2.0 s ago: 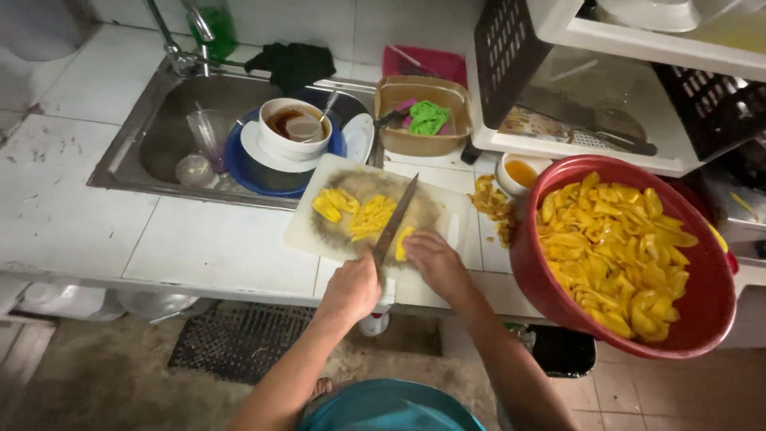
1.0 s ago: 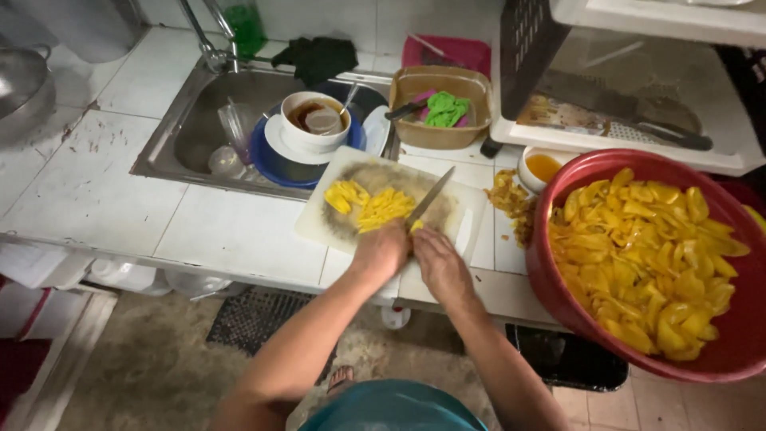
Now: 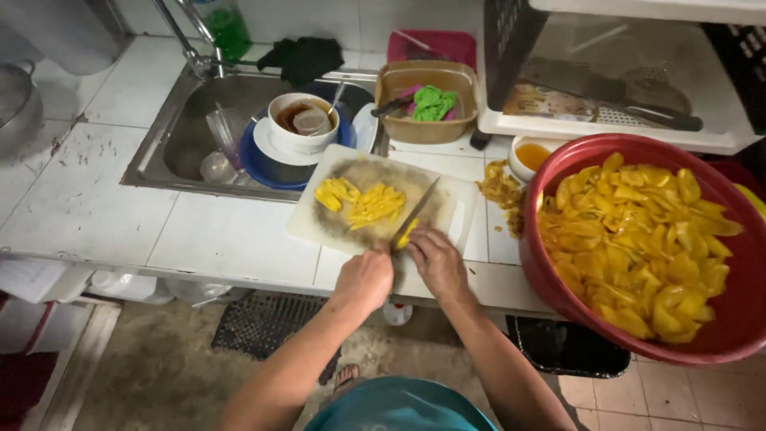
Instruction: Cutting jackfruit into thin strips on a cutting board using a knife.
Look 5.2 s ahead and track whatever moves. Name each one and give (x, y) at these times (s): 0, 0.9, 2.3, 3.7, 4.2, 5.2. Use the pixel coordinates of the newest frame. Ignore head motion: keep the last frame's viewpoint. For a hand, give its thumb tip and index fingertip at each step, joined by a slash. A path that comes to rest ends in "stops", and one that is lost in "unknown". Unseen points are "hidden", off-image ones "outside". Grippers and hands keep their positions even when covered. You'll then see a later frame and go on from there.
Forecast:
kitchen knife: (409, 219) (420, 211) (414, 224) (406, 217) (401, 192) (386, 222)
yellow jackfruit piece: (407, 233) (413, 227) (389, 229) (390, 222) hidden hidden
left hand: (377, 266)/(375, 250) (398, 240)/(395, 241) (382, 269)/(383, 259) (381, 261)/(378, 249) (374, 225)/(371, 220) (360, 245)/(361, 245)
right hand: (412, 246)/(411, 238) (418, 245)/(414, 237) (412, 243)/(414, 236) (407, 239)/(407, 234) (407, 244)/(409, 238) (347, 194)/(358, 180)

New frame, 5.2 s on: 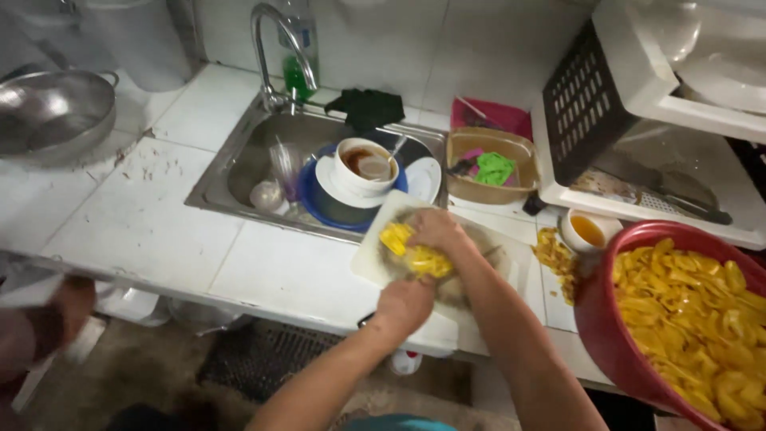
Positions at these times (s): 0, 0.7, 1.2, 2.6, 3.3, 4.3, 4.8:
kitchen knife: (452, 272) (454, 274) (468, 262) (477, 259) (481, 272) (480, 272) (485, 256)
yellow jackfruit piece: (407, 233) (482, 261) (474, 282) (481, 280) stops
left hand: (425, 291)/(423, 290) (423, 290)/(424, 290) (434, 307)/(428, 286) (450, 297)/(447, 286) (453, 315)/(450, 302) (446, 313)/(443, 301) (458, 292)/(454, 285)
right hand: (408, 237)/(419, 225) (484, 277)/(488, 282) (485, 300)/(484, 286) (486, 307)/(484, 292) stops

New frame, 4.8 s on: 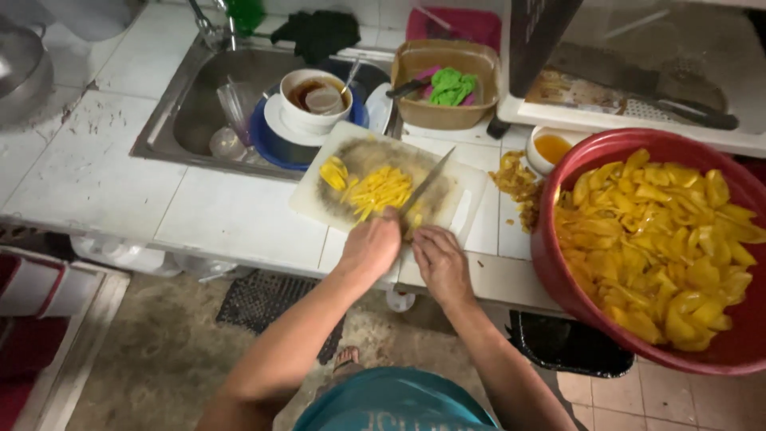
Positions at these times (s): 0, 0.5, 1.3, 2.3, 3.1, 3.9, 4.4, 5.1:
kitchen knife: (418, 193) (417, 216) (362, 181) (329, 199) (285, 197) (289, 191) (285, 202) (318, 231)
yellow jackfruit piece: (413, 219) (407, 237) hidden hidden hidden hidden hidden hidden
yellow jackfruit piece: (339, 168) (339, 168) (339, 168) (339, 168) (339, 168) (344, 178) (347, 172) (381, 167)
left hand: (390, 234)/(387, 227) (386, 258)/(388, 241) (338, 220)/(330, 219) (311, 241)/(305, 243) (274, 237)/(272, 242) (284, 232)/(280, 237) (277, 245)/(277, 252) (302, 260)/(300, 261)
right hand: (416, 245)/(416, 236) (414, 246)/(415, 237) (380, 272)/(357, 265) (384, 257)/(376, 251) (368, 173)/(366, 167) (343, 172)/(353, 169) (344, 179)/(356, 172) (381, 158)/(385, 154)

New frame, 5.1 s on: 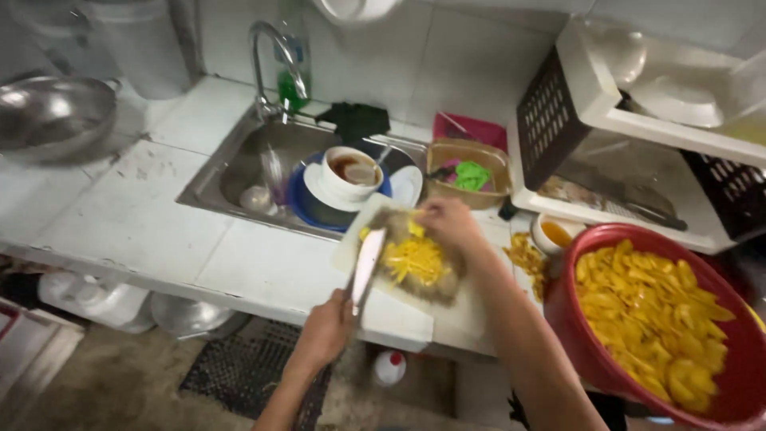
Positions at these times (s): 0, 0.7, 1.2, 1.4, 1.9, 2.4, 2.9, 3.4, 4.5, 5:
kitchen knife: (364, 273) (423, 256) (439, 279) (434, 282) (443, 268) (436, 267) (433, 275) (442, 256) (448, 247) (428, 254)
pile of jackfruit strips: (414, 259) (414, 259) (414, 259) (414, 259) (414, 259) (414, 259) (414, 259) (414, 259) (414, 259) (404, 245)
yellow jackfruit piece: (416, 226) (445, 283) (445, 284) (446, 282) (448, 278) (439, 279) (439, 276) (437, 277) hidden hidden
left hand: (348, 297)/(341, 299) (391, 291)/(389, 283) (407, 321)/(404, 308) (404, 322)/(402, 308) (416, 306)/(412, 301) (410, 315)/(405, 297) (406, 318)/(402, 308) (413, 291)/(412, 279) (424, 274)/(421, 270) (399, 280)/(397, 275)
right hand: (419, 219)/(421, 216) (464, 286)/(464, 276) (442, 296)/(446, 291) (445, 295)/(449, 290) (446, 293)/(449, 290) (439, 291)/(443, 287) (439, 288)/(441, 283) (441, 288)/(443, 284) (443, 289)/(443, 284) (449, 295)/(456, 284)

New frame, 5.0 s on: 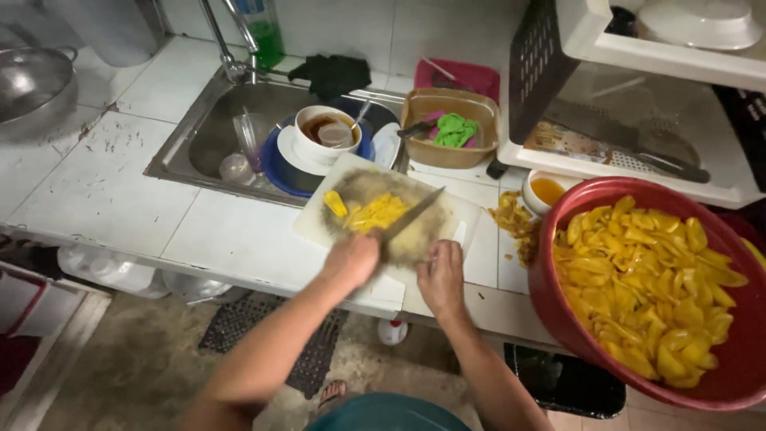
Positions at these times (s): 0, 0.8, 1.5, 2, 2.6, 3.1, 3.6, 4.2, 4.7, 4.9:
kitchen knife: (403, 221) (329, 167) (341, 197) (372, 219) (395, 237) (396, 237) (405, 216) (408, 215) (411, 227) (410, 211)
pile of jackfruit strips: (378, 213) (371, 198) stops
yellow jackfruit piece: (335, 205) (335, 205) (401, 221) (405, 245) (403, 242) stops
left hand: (372, 252)/(372, 246) (305, 199)/(300, 202) (312, 234)/(314, 234) (334, 254)/(337, 248) (368, 286)/(363, 272) (375, 284)/(371, 277) (383, 263)/(379, 251) (393, 251)/(385, 244) (390, 264)/(386, 258) (393, 251)/(386, 244)
right hand: (427, 264)/(433, 253) (353, 239)/(350, 233) (403, 215)/(416, 214) (412, 258)/(411, 246) (402, 256)/(401, 248) (401, 254)/(402, 247) (407, 256)/(406, 249) (410, 256)/(411, 250) stops

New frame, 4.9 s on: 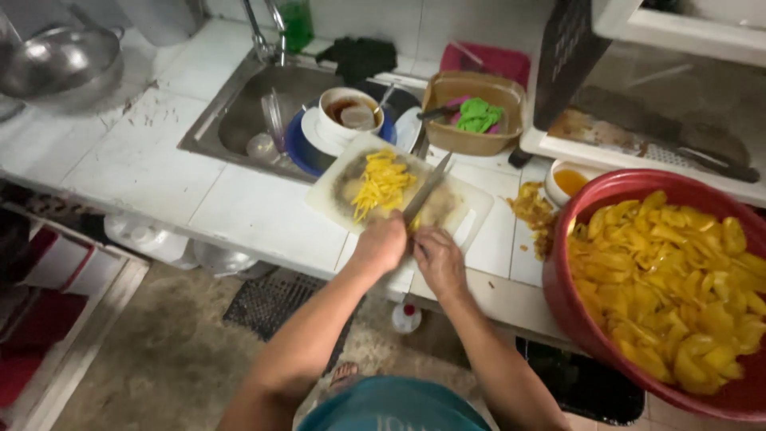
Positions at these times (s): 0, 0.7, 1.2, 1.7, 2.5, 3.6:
kitchen knife: (420, 196) (423, 215) (411, 217) (419, 208) (384, 200) (311, 165)
pile of jackfruit strips: (383, 183) (383, 183) (383, 183) (383, 183) (379, 178) (381, 204)
left hand: (400, 235)/(395, 228) (390, 253)/(388, 245) (378, 259)/(376, 249) (397, 249)/(394, 239) (346, 230)/(344, 227) (291, 195)/(290, 196)
right hand: (418, 244)/(420, 238) (415, 241)/(418, 237) (412, 243)/(415, 232) (412, 240)/(413, 231) (428, 244)/(434, 230) (371, 171)/(378, 166)

